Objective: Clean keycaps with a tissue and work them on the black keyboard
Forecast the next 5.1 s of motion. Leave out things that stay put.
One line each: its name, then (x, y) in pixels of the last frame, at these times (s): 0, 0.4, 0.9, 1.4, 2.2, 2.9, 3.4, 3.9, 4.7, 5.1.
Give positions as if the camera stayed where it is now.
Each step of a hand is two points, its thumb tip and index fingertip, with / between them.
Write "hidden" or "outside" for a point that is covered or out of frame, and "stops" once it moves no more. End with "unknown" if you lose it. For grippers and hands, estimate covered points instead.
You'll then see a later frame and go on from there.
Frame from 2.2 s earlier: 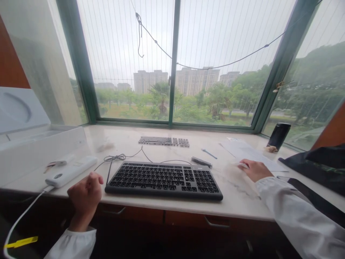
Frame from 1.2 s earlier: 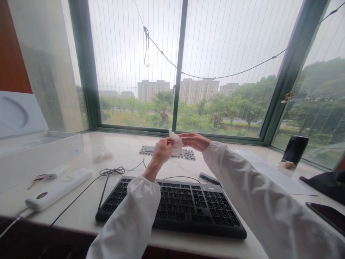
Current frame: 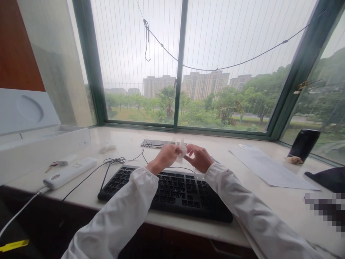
white tissue: (182, 150) (188, 153) (187, 153) (186, 153) (188, 153) (181, 154) (185, 155) (185, 155) (180, 151) (175, 153)
long gray keycap: hidden hidden (192, 156) (187, 157) (194, 156) (189, 153) (190, 152) (190, 154) (189, 154) (217, 183)
left hand: (181, 150)/(181, 156) (191, 160)/(191, 160) (192, 157)/(191, 160) (192, 154)/(189, 161) (192, 160)/(191, 162) (183, 149)/(183, 157) (189, 152)/(187, 162) (190, 155)/(186, 162) (176, 153)/(173, 156) (175, 155)/(169, 156)
right hand: (183, 156)/(185, 152) (186, 160)/(189, 157) (187, 161)/(189, 155) (187, 159)/(189, 153) (188, 160)/(190, 156) (189, 158)/(190, 150) (188, 157)/(191, 151) (186, 159)/(189, 152) (188, 159)/(190, 152) (220, 191)/(215, 180)

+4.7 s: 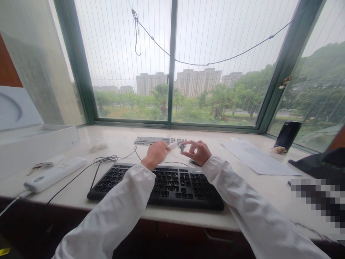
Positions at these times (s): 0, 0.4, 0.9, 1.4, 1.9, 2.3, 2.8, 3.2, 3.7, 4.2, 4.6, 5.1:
long gray keycap: (182, 147) (209, 173) (216, 193) stops
right hand: (181, 152)/(183, 145) (211, 180)/(207, 171) (217, 201)/(215, 190) (218, 199)/(215, 189) (214, 200)/(213, 193) (216, 202)/(211, 188) (214, 200)/(211, 187) (214, 200)/(211, 188) (216, 201)/(211, 189) (219, 197)/(211, 190) (219, 198)/(212, 190) (217, 197)/(213, 193)

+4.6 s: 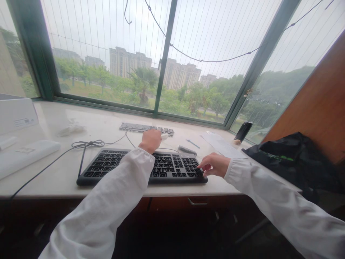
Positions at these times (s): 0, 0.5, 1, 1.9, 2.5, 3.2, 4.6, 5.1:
white tissue: (165, 137) (165, 137) (164, 136) (164, 135) (164, 136) (164, 136) (159, 133) (172, 135)
long gray keycap: hidden hidden hidden hidden hidden hidden (173, 129) (176, 139)
left hand: (160, 138)/(157, 139) (162, 138)/(158, 139) (161, 138)/(157, 138) (161, 137)/(157, 138) (162, 137)/(157, 138) (160, 137)/(156, 138) (155, 135)/(152, 136) (175, 135)/(170, 135)
right hand: (203, 175)/(198, 171) (202, 175)/(199, 172) (201, 173)/(201, 173) (202, 175)/(198, 171) (219, 176)/(200, 173) (219, 171)/(201, 173) (173, 131)/(174, 129) (176, 143)/(176, 138)

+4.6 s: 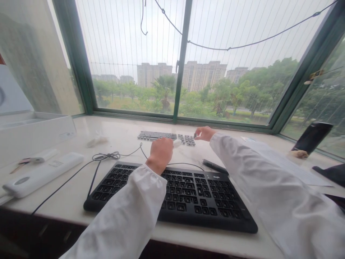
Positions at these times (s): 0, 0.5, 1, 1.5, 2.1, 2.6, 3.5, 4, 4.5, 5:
white tissue: (177, 143) (193, 148) (199, 156) (200, 152) (201, 151) (199, 151) (199, 151) (195, 148) stops
long gray keycap: (195, 137) (198, 152) (199, 157) (200, 155) (201, 155) (199, 153) stops
left hand: (172, 146)/(169, 148) (196, 148)/(190, 147) (205, 162)/(196, 163) (209, 157)/(200, 161) (211, 159)/(203, 158) (211, 157)/(204, 158) (208, 161)/(200, 159) (203, 149)/(196, 157) (205, 153)/(196, 157) (205, 154)/(195, 158)
right hand: (195, 140)/(195, 136) (198, 158)/(198, 151) (197, 162)/(197, 155) (198, 160)/(198, 152) (199, 159)/(198, 150) (199, 157)/(199, 149) (199, 159)/(200, 149) (200, 161)/(201, 149) (201, 159)/(202, 149) (199, 158)/(200, 150)

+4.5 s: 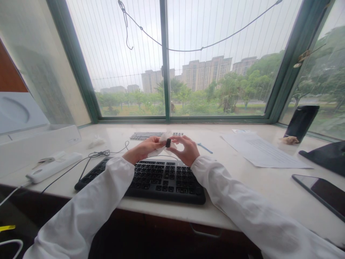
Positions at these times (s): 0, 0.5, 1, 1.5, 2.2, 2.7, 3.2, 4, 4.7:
left hand: (168, 143)/(168, 148) (169, 144)/(167, 149) (168, 142)/(168, 148) (169, 143)/(169, 143) (169, 145)/(169, 145) (168, 144)/(173, 141) (169, 140)/(168, 146) (168, 139)/(169, 142) (170, 148)/(165, 154)

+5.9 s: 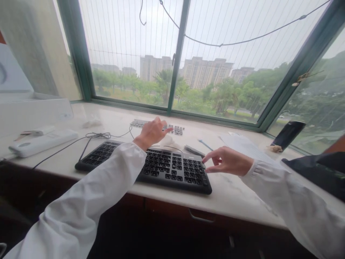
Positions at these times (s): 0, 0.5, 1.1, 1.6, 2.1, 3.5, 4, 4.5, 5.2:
left hand: (173, 130)/(166, 126) (167, 129)/(160, 134) stops
right hand: (205, 171)/(203, 165) (205, 174)/(203, 166) (206, 175)/(202, 165) (204, 174)/(202, 167) (202, 173)/(204, 170) (201, 176)/(206, 171) (200, 174)/(206, 172) (201, 174)/(203, 169) (202, 166)/(203, 167)

